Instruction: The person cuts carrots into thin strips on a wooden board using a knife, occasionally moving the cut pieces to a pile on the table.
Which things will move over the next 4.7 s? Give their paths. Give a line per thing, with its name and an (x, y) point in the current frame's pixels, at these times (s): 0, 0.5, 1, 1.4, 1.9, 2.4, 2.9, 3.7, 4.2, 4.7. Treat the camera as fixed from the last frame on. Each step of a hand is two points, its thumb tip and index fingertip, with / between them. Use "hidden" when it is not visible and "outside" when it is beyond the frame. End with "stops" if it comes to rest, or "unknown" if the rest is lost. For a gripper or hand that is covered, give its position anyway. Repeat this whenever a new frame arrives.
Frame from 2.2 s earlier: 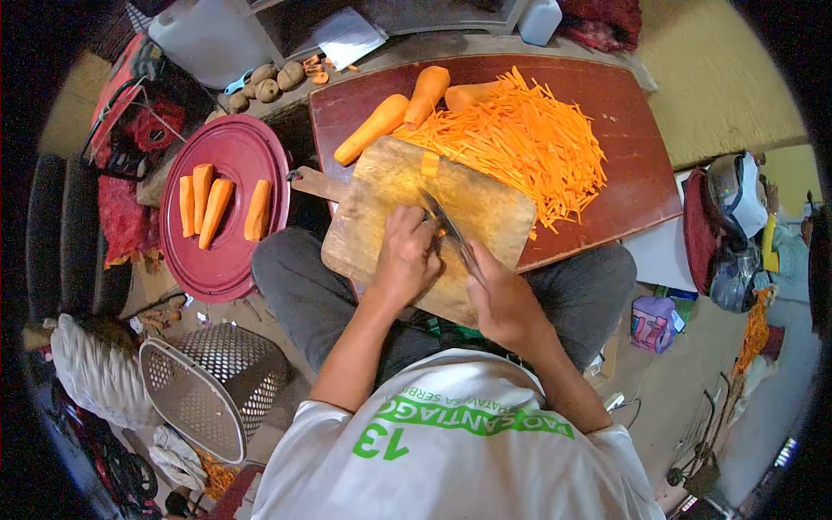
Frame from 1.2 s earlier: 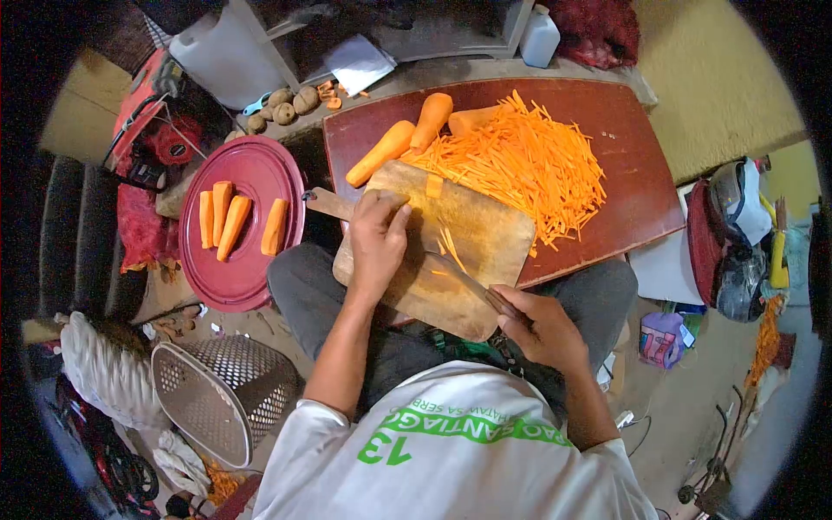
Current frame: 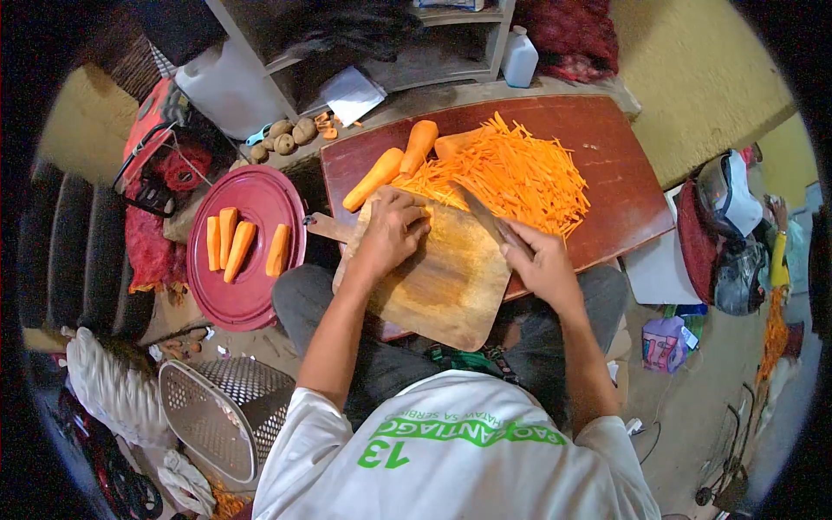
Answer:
kitchen knife: (493, 222) (480, 287) (456, 260) (447, 255) (439, 250) (442, 253) (449, 255) (458, 279) (492, 202) (508, 243)
small flat carrot slice: (426, 212) (450, 266) (448, 269) (446, 271) (443, 267) hidden hidden hidden hidden hidden
left hand: (426, 226)/(425, 214) (447, 278)/(446, 264) (444, 280)/(449, 264) (439, 285)/(446, 266) (437, 285)/(440, 267) (437, 282)/(439, 266) (437, 283)/(438, 268) (405, 253)/(402, 250) (416, 258)/(413, 252) (470, 205)/(472, 178)
right hand: (505, 248)/(505, 221) (493, 320)/(494, 284) (475, 294)/(472, 260) (466, 290)/(463, 258) (464, 286)/(461, 253) (465, 283)/(461, 252) (469, 283)/(467, 259) (483, 310)/(480, 280) (507, 229)/(503, 199) (517, 285)/(494, 257)

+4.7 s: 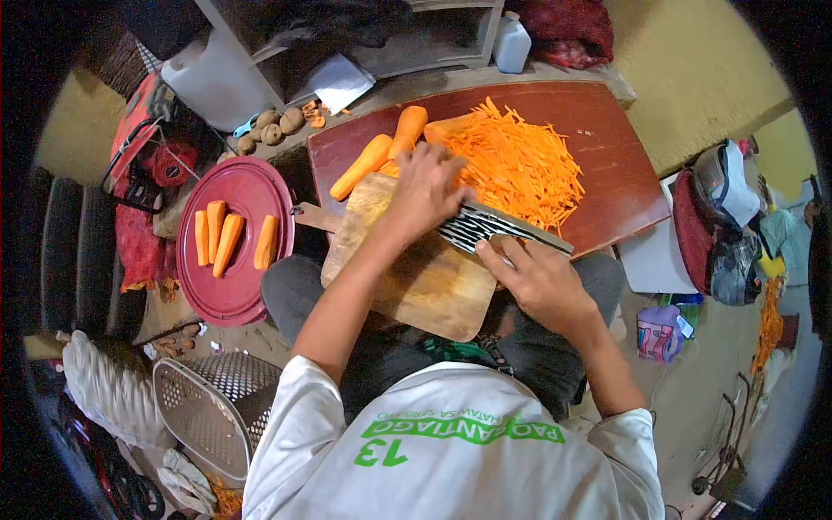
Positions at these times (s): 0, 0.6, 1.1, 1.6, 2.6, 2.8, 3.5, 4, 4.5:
kitchen knife: (501, 230) (468, 258) (461, 251) (465, 254) (465, 252) (475, 243) (444, 274) (452, 282) (451, 280)
long whole peeled carrot: (361, 166) (370, 155) (363, 163) (367, 159) (348, 155) (369, 185) (420, 254) (413, 247) (423, 253)
left hand: (460, 191)/(462, 164) (371, 170)/(363, 150) (351, 179)/(341, 163) (349, 173)/(351, 148) (338, 175)/(328, 140) (360, 212)/(348, 176) (416, 279)/(393, 241) (410, 251)/(402, 226) (442, 224)/(434, 198)
right hand: (510, 274)/(485, 245) (487, 292)/(482, 257) (483, 287)/(477, 259) (482, 291)/(479, 262) (481, 287)/(479, 258) (492, 280)/(490, 255) (472, 322)/(469, 284) (466, 315)/(464, 282) (466, 315)/(462, 285)

